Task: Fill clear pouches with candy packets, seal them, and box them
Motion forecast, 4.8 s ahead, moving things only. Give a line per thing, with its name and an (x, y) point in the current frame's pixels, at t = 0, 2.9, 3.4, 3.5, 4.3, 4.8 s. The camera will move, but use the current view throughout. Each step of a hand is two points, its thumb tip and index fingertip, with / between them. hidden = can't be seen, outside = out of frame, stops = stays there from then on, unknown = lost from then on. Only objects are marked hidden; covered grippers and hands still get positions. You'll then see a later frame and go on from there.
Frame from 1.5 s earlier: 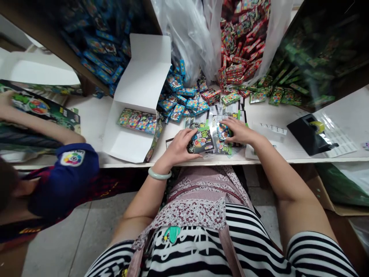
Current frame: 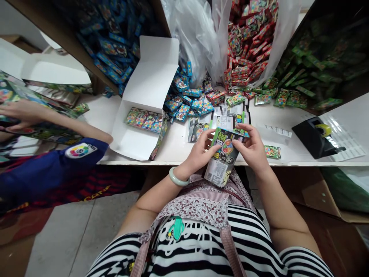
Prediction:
clear pouch with black and green printed card: (222, 156) (217, 163) (216, 163) (216, 161) (220, 159) (220, 159)
clear strip of sealing stickers: (278, 132) (278, 132) (278, 132) (278, 132) (270, 129) (278, 130)
left hand: (221, 146)/(215, 129) (218, 144)/(220, 142) (213, 142)/(212, 141) (213, 142)/(212, 141) stops

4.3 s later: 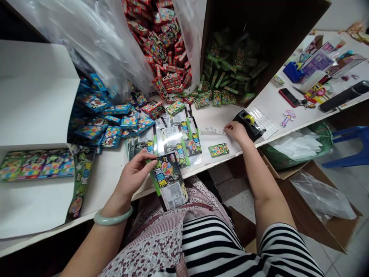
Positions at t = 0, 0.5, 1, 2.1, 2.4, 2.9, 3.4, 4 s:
clear pouch with black and green printed card: (170, 181) (170, 182) (169, 188) outside (26, 173) (43, 165) (25, 168) (25, 168)
clear pouch with black and green printed card: hidden hidden hidden (155, 160) (155, 160) (155, 160) (172, 151) (167, 152)
clear strip of sealing stickers: (214, 131) (218, 131) hidden (214, 145) stops
left hand: (158, 161)/(156, 159) (160, 162)/(157, 160) (164, 162)/(164, 163) outside (34, 181)/(43, 165) (53, 183)/(62, 162) (145, 167)/(147, 153) (164, 150)/(159, 137)
right hand: (226, 130)/(225, 130) (232, 134)/(232, 134) (167, 161)/(171, 159) (167, 153)/(173, 150) (161, 168)/(168, 165) (159, 175)/(166, 172) (173, 148)/(171, 141) (166, 128)/(170, 128)

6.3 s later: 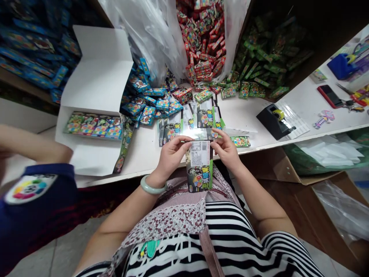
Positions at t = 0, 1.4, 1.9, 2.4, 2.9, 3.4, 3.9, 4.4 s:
clear strip of sealing stickers: (239, 132) (239, 132) (239, 132) (239, 132) (239, 132) (239, 130) (234, 120) (241, 122)
right hand: (209, 143)/(209, 133) (204, 142)/(209, 143) (207, 142)/(210, 144) (215, 141)/(213, 138) (249, 123)/(246, 124) (245, 129)/(246, 128) (242, 119)/(240, 120) (254, 115)/(256, 110)

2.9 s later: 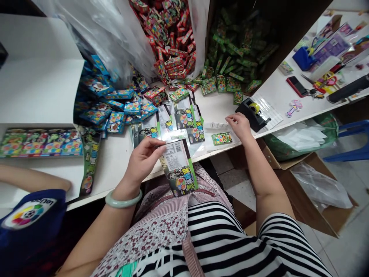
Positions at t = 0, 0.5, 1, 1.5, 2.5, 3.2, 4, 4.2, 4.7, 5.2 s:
clear pouch with black and green printed card: (179, 167) (178, 167) (178, 166) (178, 167) (173, 170) (174, 170) (175, 172) (177, 172) (141, 140) (150, 147)
clear strip of sealing stickers: (217, 125) (217, 127) (213, 117) (218, 119) (220, 127) stops
left hand: (166, 147)/(163, 145) (165, 147)/(163, 144) (165, 147)/(162, 144) (167, 145)/(164, 143) (166, 145)/(166, 145) (166, 146)/(165, 145) (173, 150)/(165, 146) (176, 154)/(171, 147) (119, 142)/(107, 138) (128, 152)/(119, 146)
right hand: (227, 119)/(226, 120) (225, 126)/(225, 124) (221, 115)/(219, 116) (231, 111)/(233, 105) (164, 143)/(163, 135) (162, 143)/(164, 137) (168, 146)/(165, 140) unknown

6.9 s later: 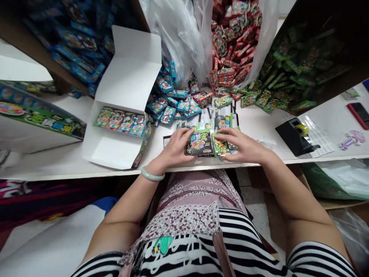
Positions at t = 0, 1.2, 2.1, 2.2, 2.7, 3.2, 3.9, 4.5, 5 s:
clear pouch with black and green printed card: (195, 143) (196, 144) (183, 136) (184, 136) (186, 135) (186, 138) (180, 139) (184, 137) (191, 142)
red candy packet: hidden hidden (217, 83) (218, 88) (224, 112) (224, 125) (215, 130) (213, 132) (214, 143)
left hand: (195, 155)/(196, 129) (198, 157)/(196, 130) (187, 148)/(182, 120) (187, 148)/(182, 120) (190, 148)/(184, 121) (189, 152)/(183, 124) (186, 152)/(178, 125) (189, 153)/(181, 124) (193, 158)/(192, 128)
right hand: (225, 156)/(213, 137) (218, 135)/(213, 126) (217, 91)/(220, 76) (216, 92)/(217, 81) (223, 119)/(222, 107) (226, 124)/(224, 120) (223, 130)/(216, 130) (208, 137)/(216, 125) (220, 153)/(204, 136)

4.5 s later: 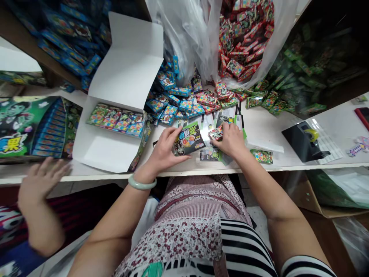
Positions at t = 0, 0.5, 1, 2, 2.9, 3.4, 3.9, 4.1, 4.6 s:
clear pouch with black and green printed card: (185, 140) (193, 146) (194, 143) (187, 139) (185, 135) (188, 142) (194, 148) stops
red candy packet: (216, 135) (219, 148) (214, 142) hidden hidden hidden hidden hidden hidden
dark purple candy packet: hidden hidden hidden hidden (225, 127) (225, 134) (217, 145) (217, 145) hidden
left hand: (190, 157)/(183, 126) (194, 162)/(194, 130) (197, 160)/(194, 128) (191, 155)/(183, 123) (191, 152)/(182, 122) (191, 159)/(188, 129) (194, 164)/(196, 135) (195, 164)/(196, 135) (196, 161)/(193, 131)
right hand: (210, 140)/(219, 127) (225, 159)/(209, 140) (215, 143)/(210, 131) unknown

